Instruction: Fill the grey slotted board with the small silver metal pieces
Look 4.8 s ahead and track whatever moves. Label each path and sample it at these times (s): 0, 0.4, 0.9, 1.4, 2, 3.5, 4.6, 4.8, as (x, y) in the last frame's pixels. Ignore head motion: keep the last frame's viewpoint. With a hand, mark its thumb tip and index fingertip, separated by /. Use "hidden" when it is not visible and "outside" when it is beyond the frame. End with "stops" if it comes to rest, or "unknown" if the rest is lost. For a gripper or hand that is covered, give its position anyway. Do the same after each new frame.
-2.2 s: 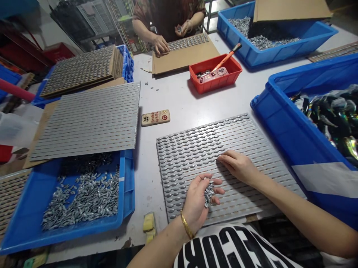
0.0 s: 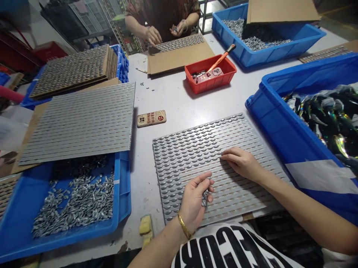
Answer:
handful of small silver metal pieces: (205, 197) (194, 198) (175, 208) (157, 207) (172, 210) (184, 201) (191, 199) (192, 200)
left hand: (211, 180)/(212, 174) (202, 183)/(199, 182) (178, 189)/(181, 196) (154, 194)/(158, 190) (173, 196)/(177, 188) (189, 188)/(190, 188) (191, 187)/(192, 183) (195, 186)/(196, 182)
right hand: (228, 159)/(220, 160) (210, 183)/(200, 178) (180, 196)/(175, 195) (186, 179)/(183, 180) (186, 177)/(183, 178) (195, 190)/(190, 187) (200, 177)/(193, 175) (201, 189)/(189, 186)

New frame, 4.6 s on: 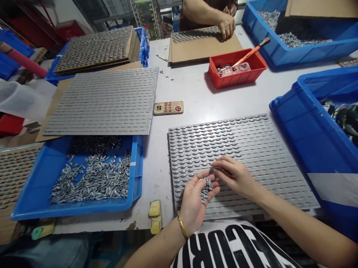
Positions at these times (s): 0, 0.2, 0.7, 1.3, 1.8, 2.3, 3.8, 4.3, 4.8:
handful of small silver metal pieces: (206, 190) (207, 190) (217, 190) (213, 188) (209, 183) (207, 180) (223, 184) (223, 187) (229, 186)
left hand: (208, 178)/(208, 174) (213, 177)/(212, 174) (220, 176)/(226, 174) (212, 175)/(213, 175) (222, 178)/(219, 174) (209, 168)/(212, 165) (225, 173)/(223, 173) (227, 173)/(226, 171) (233, 171)/(233, 175)
right hand: (217, 170)/(210, 167) (218, 181)/(206, 177) (224, 183)/(224, 187) (225, 166)/(216, 166) (224, 176)/(222, 179) (236, 165)/(227, 163) (240, 163)/(231, 163) (238, 173)/(230, 169) (246, 177)/(235, 173)

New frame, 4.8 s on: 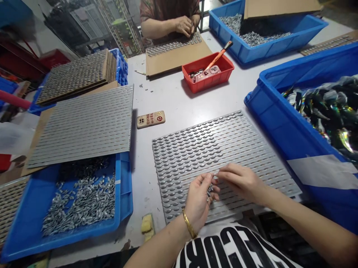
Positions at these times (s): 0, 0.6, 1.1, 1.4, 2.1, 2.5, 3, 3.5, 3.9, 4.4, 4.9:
handful of small silver metal pieces: (210, 191) (206, 194) (189, 204) (181, 213) (169, 214) (172, 213) (179, 204) (183, 208) (183, 206) (192, 202) (191, 199)
left hand: (212, 175)/(214, 178) (207, 179)/(211, 180) (194, 191)/(195, 187) (184, 197)/(185, 197) (172, 200)/(174, 195) (177, 198)/(178, 194) (177, 194)/(181, 186) (184, 192)/(189, 187) (188, 192)/(190, 184) (192, 188)/(193, 179) (188, 187)/(193, 181)
right hand: (226, 178)/(216, 176) (232, 160)/(222, 161) (200, 194)/(195, 194) (186, 201)/(185, 198) (188, 179)/(184, 182) (188, 182)/(181, 182) (196, 180)/(189, 181) (196, 180)/(192, 180) (196, 189)/(187, 186) (204, 184)/(197, 184) (204, 177)/(198, 176)

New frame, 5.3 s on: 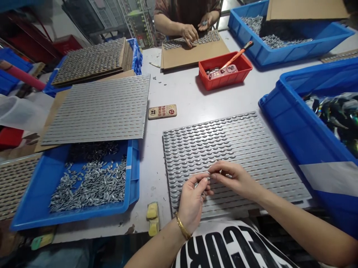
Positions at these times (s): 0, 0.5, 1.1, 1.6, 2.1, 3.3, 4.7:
handful of small silver metal pieces: (201, 191) (210, 190) (201, 189) (206, 191) (205, 192) (214, 189) (223, 188)
left hand: (208, 178)/(209, 176) (217, 179)/(217, 181) (200, 177)/(205, 174) (211, 179)/(212, 171) (215, 181)/(212, 175) (218, 177)/(218, 172) (226, 175)/(229, 171)
right hand: (214, 176)/(210, 176) (221, 179)/(217, 180) (220, 168)/(213, 168) (218, 178)/(207, 173) (231, 167)/(226, 167) (235, 173)/(228, 171) (241, 170)/(234, 167)

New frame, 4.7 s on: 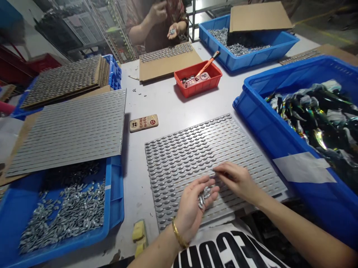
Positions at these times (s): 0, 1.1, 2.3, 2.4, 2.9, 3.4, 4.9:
handful of small silver metal pieces: (204, 197) (194, 207) (178, 214) (176, 217) (166, 226) (152, 220) (171, 217)
left hand: (205, 183)/(209, 178) (198, 191)/(199, 184) (184, 199)/(184, 197) (182, 201)/(181, 199) (172, 208)/(172, 208) (152, 209)/(154, 202) (171, 201)/(174, 196)
right hand: (220, 175)/(214, 172) (223, 166)/(216, 168) (198, 196)/(193, 191) (189, 203)/(185, 201) (177, 210)/(170, 210) (186, 189)/(177, 189) (189, 189)/(181, 187)

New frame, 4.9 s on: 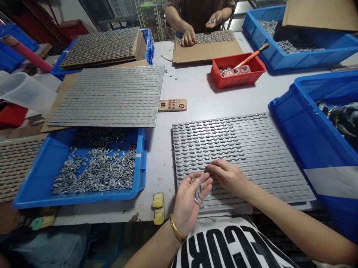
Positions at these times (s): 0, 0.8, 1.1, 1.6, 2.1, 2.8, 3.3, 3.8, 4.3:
handful of small silver metal pieces: (198, 191) (209, 186) (192, 177) (202, 187) (208, 184) (220, 185) (216, 185) (220, 188) (223, 186)
left hand: (200, 178)/(201, 175) (223, 177)/(222, 175) (195, 165)/(199, 162) (204, 172)/(207, 171) (204, 170)/(211, 168) (219, 168)/(228, 167) (220, 173)/(219, 174) (220, 167)/(230, 172) (230, 172)/(232, 171)
right hand: (215, 172)/(206, 169) (224, 180)/(215, 174) (232, 171)/(228, 171) (220, 168)/(216, 168) (219, 176)/(210, 170) (228, 179)/(219, 179) (229, 169)/(221, 168) (231, 176)/(222, 170) (241, 170)/(233, 167)

